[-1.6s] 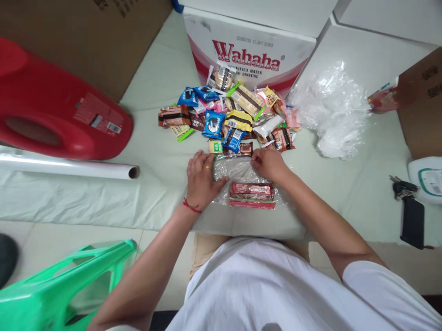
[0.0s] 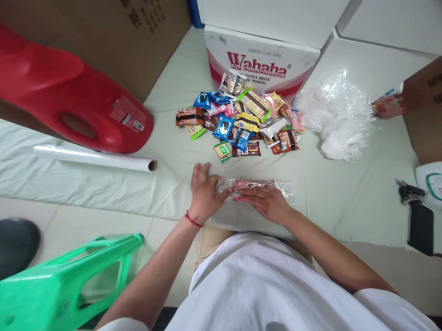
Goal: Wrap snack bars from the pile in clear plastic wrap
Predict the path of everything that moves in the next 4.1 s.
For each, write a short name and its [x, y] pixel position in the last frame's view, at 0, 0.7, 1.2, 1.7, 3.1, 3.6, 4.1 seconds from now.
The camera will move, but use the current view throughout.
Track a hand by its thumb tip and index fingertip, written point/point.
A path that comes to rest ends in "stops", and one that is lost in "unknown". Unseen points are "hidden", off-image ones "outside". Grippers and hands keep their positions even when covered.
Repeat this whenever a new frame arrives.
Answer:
red and green snack bar bundle: [253, 189] [257, 190] [257, 191] [252, 183] [292, 189] [412, 124] [399, 99]
clear plastic wrap sheet: [253, 188] [265, 189] [265, 190] [253, 180] [292, 188] [412, 124] [399, 99]
left hand: [225, 187]/[219, 182] [253, 200]/[252, 190] [254, 202]/[253, 190] [248, 202]/[253, 186] [288, 194]/[285, 188] [227, 203]/[228, 196] [226, 203]/[231, 196]
right hand: [249, 202]/[237, 199] [286, 175]/[280, 171] [285, 185]/[285, 189] [254, 192]/[249, 180] [295, 195]/[289, 187] [413, 116]/[411, 120] [418, 118]/[411, 116]

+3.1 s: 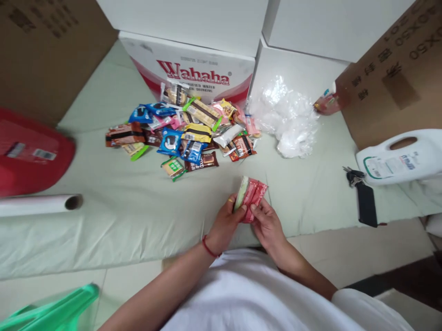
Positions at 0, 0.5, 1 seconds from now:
red and green snack bar bundle: [251, 197] [344, 119] [331, 98]
clear plastic wrap sheet: [251, 197] [344, 119] [331, 98]
left hand: [247, 204]/[246, 196] [186, 227]/[186, 218] [184, 226]/[188, 217]
right hand: [252, 204]/[248, 195] [344, 112]/[344, 115] [347, 114]/[342, 112]

